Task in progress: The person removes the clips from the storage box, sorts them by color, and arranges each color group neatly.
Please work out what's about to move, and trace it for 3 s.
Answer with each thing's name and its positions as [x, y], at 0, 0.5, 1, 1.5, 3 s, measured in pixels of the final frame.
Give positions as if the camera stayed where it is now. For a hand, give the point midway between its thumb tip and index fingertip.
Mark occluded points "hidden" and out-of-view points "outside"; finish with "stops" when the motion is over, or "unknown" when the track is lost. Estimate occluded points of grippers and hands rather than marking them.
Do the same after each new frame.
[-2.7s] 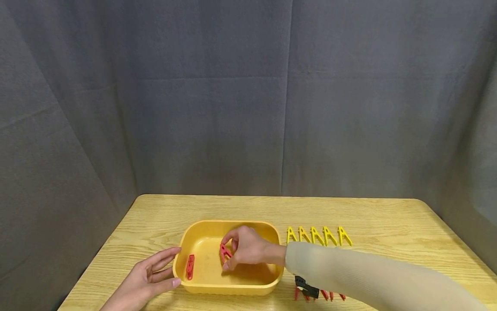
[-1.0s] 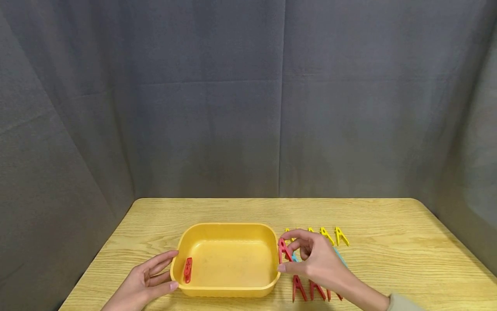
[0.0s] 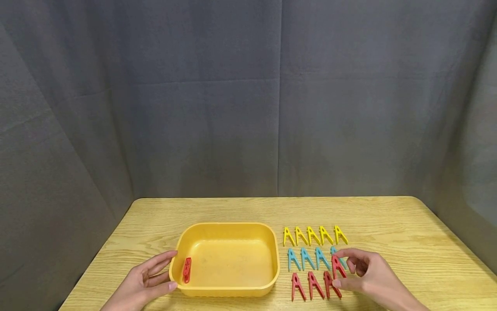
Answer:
red clothespin: [338, 266] [349, 280] [347, 281] [346, 281] [344, 284]
right hand: [328, 260] [340, 274] stops

